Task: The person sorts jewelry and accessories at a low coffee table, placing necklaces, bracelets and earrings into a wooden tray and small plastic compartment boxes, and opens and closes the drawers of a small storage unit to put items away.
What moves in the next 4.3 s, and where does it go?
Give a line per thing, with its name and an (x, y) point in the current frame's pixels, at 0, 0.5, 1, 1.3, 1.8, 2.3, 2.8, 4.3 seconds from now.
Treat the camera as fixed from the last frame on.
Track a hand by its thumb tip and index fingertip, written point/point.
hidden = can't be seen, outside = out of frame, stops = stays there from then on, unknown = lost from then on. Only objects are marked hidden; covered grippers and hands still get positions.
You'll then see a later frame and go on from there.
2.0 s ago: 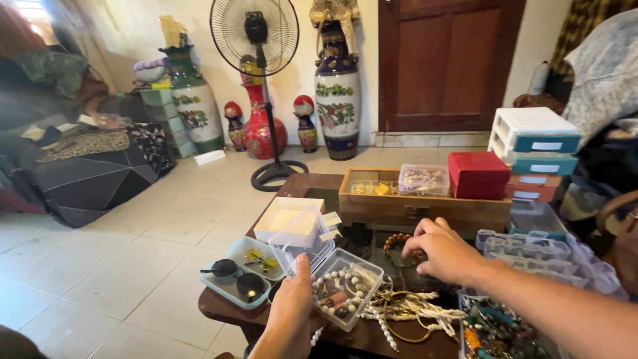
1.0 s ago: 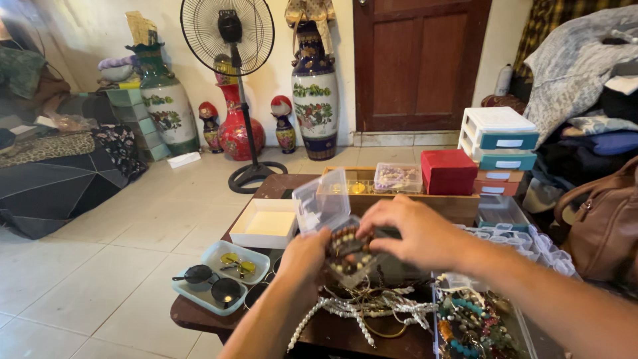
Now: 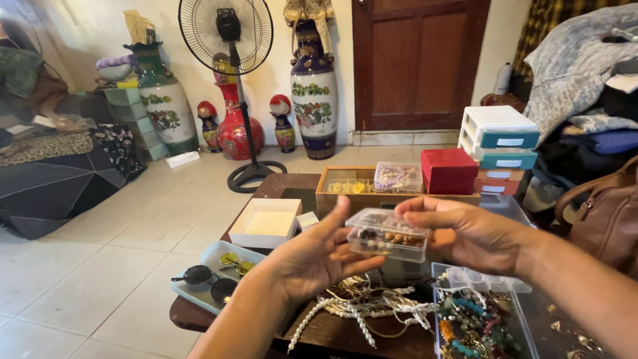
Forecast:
small clear hinged plastic box: (389, 235) (392, 245) (357, 173) (385, 158) (394, 163) stops
brown wooden bead bracelet: (397, 238) (396, 247) (358, 174) hidden hidden hidden hidden hidden
shallow square cream box: (266, 221) (266, 221) (266, 221) (266, 221) (266, 221) (268, 217) (274, 159) (285, 230)
gold bangle: (386, 323) (386, 323) (386, 323) (386, 323) (386, 323) (386, 323) (386, 323) (395, 285)
left hand: (342, 194)/(377, 229) (365, 245)/(366, 250) (342, 179)/(344, 168) (369, 158)/(370, 153) (356, 164)/(347, 179) (234, 229)/(222, 221) (238, 171)/(245, 173) (239, 229)/(262, 234)
right hand: (409, 214)/(395, 211) (406, 249)/(393, 228) (434, 205)/(427, 209) (460, 223)/(448, 227) (442, 223)/(438, 236) (430, 194)/(421, 196) (421, 198)/(418, 200) (399, 274)/(406, 268)

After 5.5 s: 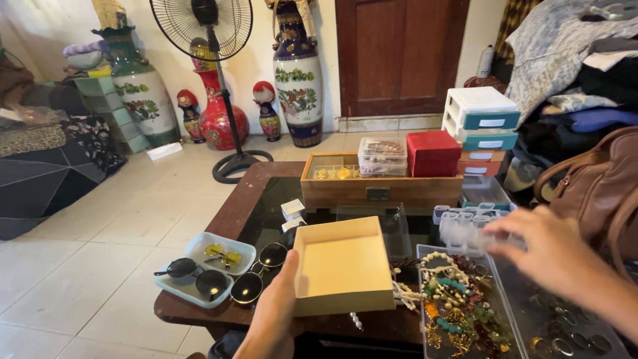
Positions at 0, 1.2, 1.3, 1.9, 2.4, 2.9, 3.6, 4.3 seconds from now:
shallow square cream box: (342, 265) (372, 271) (381, 272) (339, 264) (359, 272) (399, 276) (390, 269) (408, 279)
clear compartment strip box: (480, 234) (493, 246) stops
black and white beaded strand: hidden (478, 226) (452, 184) (331, 270) (349, 278) (385, 281) (376, 274) (400, 294)
thin wire bangle with charm: hidden hidden hidden hidden (485, 255) (471, 220) (489, 255) (391, 270)
left hand: (292, 253)/(312, 264) (324, 259)/(345, 274) (331, 261)/(354, 276) (290, 259)/(315, 270) (311, 260)/(332, 276) (349, 256)/(361, 281) (342, 250)/(370, 272) (368, 264)/(360, 288)
right hand: (486, 253)/(484, 239) (481, 201)/(478, 200) (468, 179)/(467, 181) (449, 260)/(454, 258) (489, 248)/(496, 261) (464, 204)/(460, 220) (476, 221)/(471, 235) (409, 270)/(374, 247)

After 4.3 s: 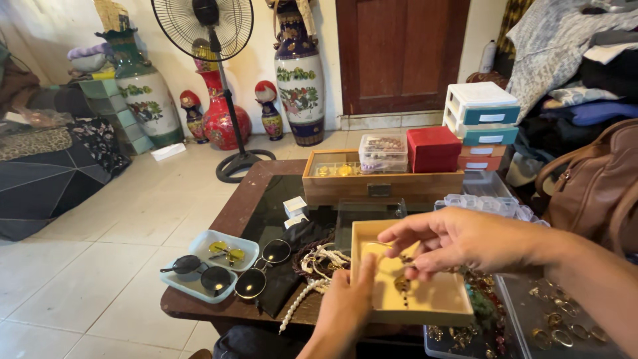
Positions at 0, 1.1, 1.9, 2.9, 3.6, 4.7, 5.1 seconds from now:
shallow square cream box: (409, 274) (387, 269) (392, 271) (372, 312) (399, 313) (385, 301) (381, 301)
black and white beaded strand: (401, 289) (391, 289) hidden hidden hidden (399, 326) (396, 325)
thin wire bangle with charm: (391, 264) (360, 272) (366, 261) (351, 303) (375, 307) (367, 296) (363, 297)
thin dark beaded chain: hidden (429, 203) (398, 280) (366, 316) (392, 335) (380, 319) (376, 319)
turquoise bracelet with orange charm: (452, 295) (452, 295) (452, 295) (452, 295) (452, 295) (480, 241) (471, 259)
left hand: (368, 260)/(361, 284) (344, 273)/(339, 288) (351, 272)/(343, 288) (325, 309)/(325, 289) (350, 349)/(350, 346) (339, 305)/(345, 316) (335, 297)/(342, 313)
right hand: (408, 264)/(374, 242) (485, 145)/(472, 133) (378, 254)/(380, 244) (341, 282)/(350, 287) (432, 250)/(433, 240) (498, 219)/(499, 221) (475, 229)/(479, 238)

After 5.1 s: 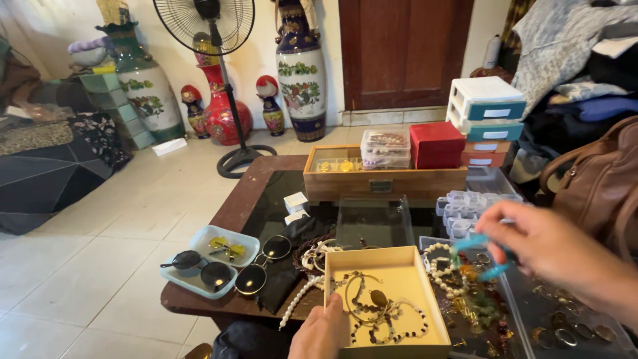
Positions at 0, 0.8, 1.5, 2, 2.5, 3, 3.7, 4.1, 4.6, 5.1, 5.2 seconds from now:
shallow square cream box: (384, 299) (378, 291) (401, 275) (377, 265) (391, 266) (400, 268) (376, 263) (383, 270) (379, 265) (367, 269) (365, 272)
black and white beaded strand: (399, 324) (390, 313) hidden hidden hidden hidden hidden hidden hidden hidden hidden
thin wire bangle with charm: (365, 295) (359, 283) (381, 264) (361, 259) (372, 260) hidden hidden hidden hidden hidden hidden
thin dark beaded chain: (379, 317) (372, 306) hidden hidden hidden hidden hidden hidden hidden hidden hidden
turquoise bracelet with orange charm: (482, 257) (480, 261) (400, 284) (377, 273) (388, 275) (397, 279) (375, 272) (381, 281) (382, 276) (368, 281) (366, 282)
gold metal jewelry piece: hidden hidden hidden hidden (511, 269) (395, 265) (376, 263) (384, 272) hidden hidden hidden
white bead bracelet: (445, 276) (445, 276) (445, 276) (445, 276) (445, 276) (445, 276) (454, 281) (451, 233) (388, 256) (378, 257) (374, 256)
white bead bracelet: (437, 258) (437, 258) (437, 258) (437, 258) (437, 258) (437, 258) (437, 258) (437, 258) (437, 258) (441, 265) (445, 269)
left hand: (337, 295)/(344, 311) (339, 277)/(343, 298) (342, 258)/(367, 289) (328, 248)/(349, 277) (340, 246)/(370, 289) (346, 250)/(363, 283) (329, 247)/(345, 277) (335, 250)/(350, 283) (329, 251)/(363, 277) (316, 254)/(352, 282) (313, 258)/(344, 284)
right hand: (480, 227)/(484, 236) (470, 219)/(472, 231) (437, 223)/(432, 214) (504, 322)/(513, 289) (517, 269)/(514, 265) (421, 211)/(417, 200) (451, 265)/(459, 260) (443, 216)/(449, 227) (418, 207)/(416, 205) (435, 256)/(425, 247) (447, 256)/(443, 250)

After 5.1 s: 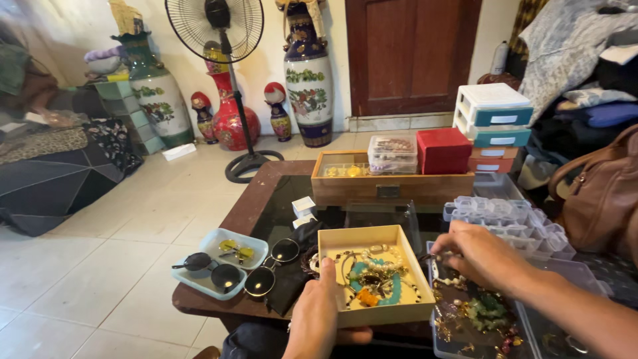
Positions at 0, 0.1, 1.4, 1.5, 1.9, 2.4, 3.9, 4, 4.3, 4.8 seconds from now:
shallow square cream box: (374, 273) (372, 276) (361, 247) (364, 246) (359, 259) (418, 289) (343, 265) (344, 270) (362, 274) (287, 263)
turquoise bracelet with orange charm: (375, 284) (373, 286) (364, 255) (367, 254) (361, 268) (419, 303) (349, 276) (350, 280) (370, 289) (297, 272)
white bead bracelet: (385, 261) (381, 260) (373, 234) (375, 231) (368, 245) hidden (358, 248) hidden hidden hidden
white bead bracelet: (449, 271) (452, 275) (347, 245) (349, 244) (345, 257) (408, 296) hidden hidden hidden hidden
dark red bead bracelet: (506, 334) (506, 334) (495, 299) (496, 299) (491, 262) (396, 256) (327, 259) (332, 264) (340, 268) (262, 264)
green stone chip bracelet: (488, 312) (488, 312) (488, 312) (488, 312) (488, 312) (488, 312) (486, 246) (466, 224) (371, 274) (295, 261)
left hand: (324, 257)/(359, 286) (321, 261)/(351, 288) (316, 239)/(350, 263) (318, 237)/(354, 263) (315, 247)/(348, 270) (359, 264)/(394, 294) (296, 253)/(334, 276) (298, 258)/(333, 278) (312, 264)/(338, 287) (239, 257)/(281, 277)
right hand: (442, 262)/(432, 252) (455, 262)/(451, 256) (469, 271)/(482, 265) (475, 271)/(485, 267) (486, 232)/(487, 231) (391, 230)/(398, 228) (486, 231)/(490, 229) (465, 210)/(469, 213) (382, 232)/(374, 227) (396, 252)/(397, 248)

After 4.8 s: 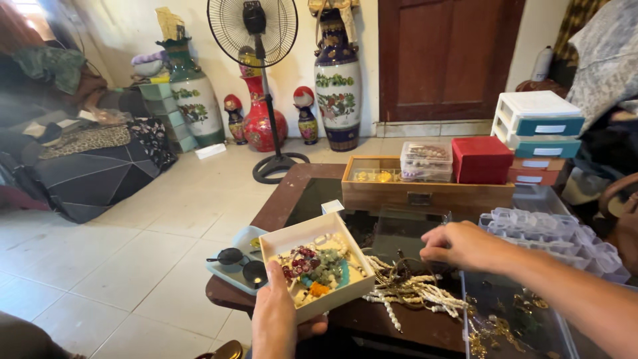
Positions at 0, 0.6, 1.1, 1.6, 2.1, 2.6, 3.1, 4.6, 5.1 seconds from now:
shallow square cream box: (317, 264) (365, 264) (435, 265) (445, 269) (445, 266) (337, 192) (302, 187) (317, 179) (317, 179)
clear square lid: (409, 237) (452, 155) (446, 250) (449, 259) (447, 258) (339, 184) (303, 181) (318, 174) (318, 174)
turquoise bracelet with orange charm: (327, 274) (361, 278) (433, 286) (442, 288) (441, 287) hidden hidden hidden hidden
dark red bead bracelet: (300, 263) (336, 258) (406, 260) (413, 258) (415, 256) hidden hidden hidden hidden
green stone chip bracelet: (328, 263) (364, 266) (437, 271) (446, 276) (448, 278) hidden hidden hidden hidden
left hand: (271, 255)/(310, 278) (312, 243)/(346, 260) (381, 249)/(419, 271) (361, 247)/(420, 272) (395, 233)/(407, 228) (305, 185)/(321, 195) (279, 174)/(283, 181) (341, 212)/(327, 209) (340, 204)/(332, 201)
right hand: (427, 261)/(428, 256) (529, 155)/(512, 164) (484, 204)/(470, 195) (453, 207)/(438, 209) (461, 200)/(446, 216) (451, 220)/(449, 233) (472, 237)/(467, 249) (422, 222)/(416, 217) (612, 255)/(606, 248)

